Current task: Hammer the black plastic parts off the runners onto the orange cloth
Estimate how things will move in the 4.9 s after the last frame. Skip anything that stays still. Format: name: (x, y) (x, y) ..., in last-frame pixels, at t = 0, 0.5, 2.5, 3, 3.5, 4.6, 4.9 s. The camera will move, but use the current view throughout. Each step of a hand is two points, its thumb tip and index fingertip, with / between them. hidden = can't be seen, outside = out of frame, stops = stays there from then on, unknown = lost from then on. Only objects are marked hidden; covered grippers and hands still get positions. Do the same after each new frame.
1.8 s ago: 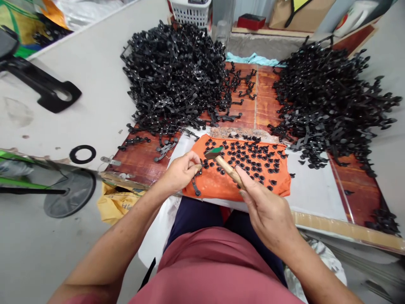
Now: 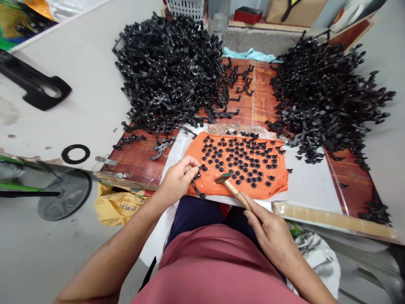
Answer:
hammer with green head and wooden handle: (239, 197) (239, 195) (301, 198) (306, 201) (302, 199) (275, 177) (281, 179)
black plastic runner piece: hidden hidden hidden hidden hidden (114, 130) (180, 165)
left hand: (198, 170)/(197, 171) (200, 171)/(199, 171) (246, 83)/(235, 84) (305, 141)/(313, 133) (329, 113)/(328, 111) (120, 140)/(121, 137) (176, 149)/(178, 160)
right hand: (249, 212)/(242, 194) (250, 210)/(242, 190) (310, 216)/(296, 195) (315, 212)/(293, 197) (314, 213)/(293, 197) (279, 189)/(266, 180) (280, 188)/(269, 180)

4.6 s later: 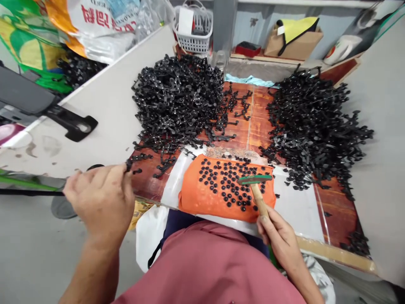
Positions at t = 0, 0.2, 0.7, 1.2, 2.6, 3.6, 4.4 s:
hammer with green head and wooden handle: (261, 203) (265, 206) (261, 207) (254, 209) (221, 183) (214, 187) (221, 189)
black plastic runner piece: (129, 165) (178, 192) (189, 194) (190, 196) (189, 195) (194, 191) (199, 197)
left hand: (133, 174)/(134, 169) (175, 180)/(177, 187) (195, 181)/(189, 192) (197, 183)/(192, 191) (198, 183)/(192, 192) (194, 178)/(193, 189) (197, 194)/(194, 205)
right hand: (262, 216)/(254, 205) (262, 216)/(256, 205) (261, 220)/(255, 208) (255, 218)/(248, 205) (228, 199)/(221, 181) (215, 203)/(212, 194) (222, 205)/(216, 195)

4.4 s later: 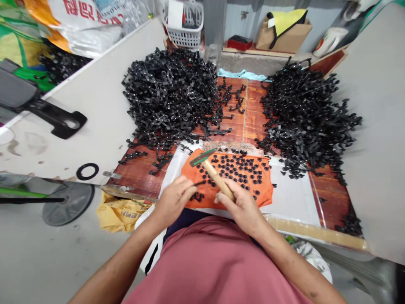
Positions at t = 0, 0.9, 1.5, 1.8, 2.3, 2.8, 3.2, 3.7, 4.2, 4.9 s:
hammer with green head and wooden handle: (219, 181) (241, 199) (228, 185) (221, 180) (231, 177) (229, 182) (230, 184) (228, 185) (228, 185) (225, 182)
left hand: (195, 187)/(193, 199) (196, 177)/(193, 189) stops
right hand: (220, 196)/(214, 186) (243, 210)/(236, 198) (239, 198)/(231, 180) (232, 195)/(224, 176) (241, 193)/(234, 173) (240, 196)/(233, 178) (241, 197)/(234, 180) (239, 199)/(231, 181) (238, 198)/(231, 180) (233, 196)/(225, 178)

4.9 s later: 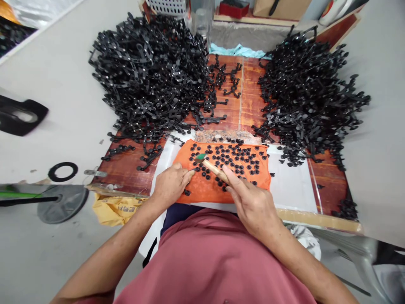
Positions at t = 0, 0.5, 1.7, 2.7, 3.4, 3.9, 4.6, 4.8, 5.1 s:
hammer with green head and wooden handle: (220, 174) (220, 173) (222, 177) (224, 180) (248, 183) (239, 183) (239, 183) (233, 181) (222, 182)
black plastic runner piece: (187, 190) (189, 186) hidden (211, 215) (201, 185) stops
left hand: (192, 171)/(186, 180) (185, 166)/(184, 181) (205, 202)/(215, 187) (203, 201)/(205, 201) (196, 172)/(195, 174) (199, 175)/(196, 175) stops
right hand: (229, 189)/(220, 170) (221, 187)/(215, 177) (214, 190)/(212, 183) (210, 195)/(214, 185) (246, 198)/(242, 194) (244, 197)/(241, 201) (244, 197)/(239, 188) (243, 197)/(235, 176) (238, 197)/(227, 176)

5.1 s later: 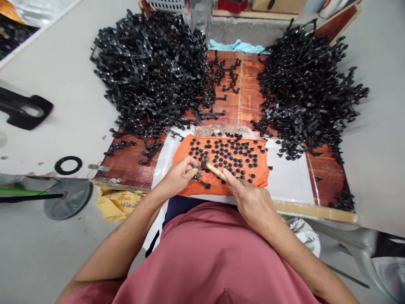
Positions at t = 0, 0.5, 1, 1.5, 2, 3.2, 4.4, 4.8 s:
hammer with green head and wooden handle: (221, 175) (228, 171) (260, 176) (314, 152) (314, 143) (243, 169) (226, 167) (211, 153)
black plastic runner piece: (201, 181) (200, 181) (206, 173) hidden hidden hidden hidden hidden
left hand: (198, 172)/(196, 169) (199, 168)/(196, 166) (200, 166)/(196, 159) (184, 123)/(173, 112) (192, 163)/(191, 159) (180, 158)/(177, 170) (185, 154)/(183, 164) (185, 154)/(183, 163)
right hand: (236, 189)/(226, 169) (237, 185)/(230, 163) (264, 192)/(259, 174) (308, 165)/(304, 165) (314, 155)/(311, 152) (234, 182)/(232, 178) (234, 176)/(226, 166) (221, 164)/(213, 149)

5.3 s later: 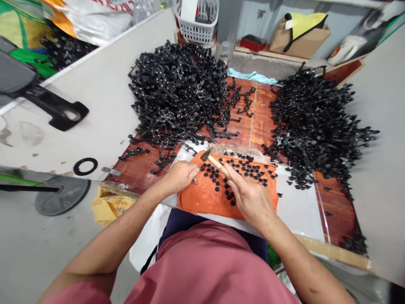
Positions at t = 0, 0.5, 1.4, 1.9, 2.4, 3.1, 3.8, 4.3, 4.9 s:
hammer with green head and wooden handle: (223, 170) (236, 173) (238, 182) (236, 183) (223, 181) (241, 176) (237, 182) (226, 172) (225, 170)
black plastic runner piece: (195, 178) (194, 177) (200, 182) (199, 184) (200, 185) (196, 172) (199, 167) stops
left hand: (197, 169)/(194, 178) (195, 169)/(194, 177) (201, 174)/(196, 183) (201, 176)/(196, 184) (202, 176)/(198, 183) (192, 173)/(198, 171) (196, 166)/(197, 169) stops
right hand: (230, 184)/(223, 168) (244, 185)/(239, 166) (247, 195)/(242, 177) (245, 195)/(238, 178) (236, 195)/(229, 176) (249, 192)/(245, 171) (246, 196)/(240, 177) (234, 186)/(228, 169) (229, 185)/(224, 167)

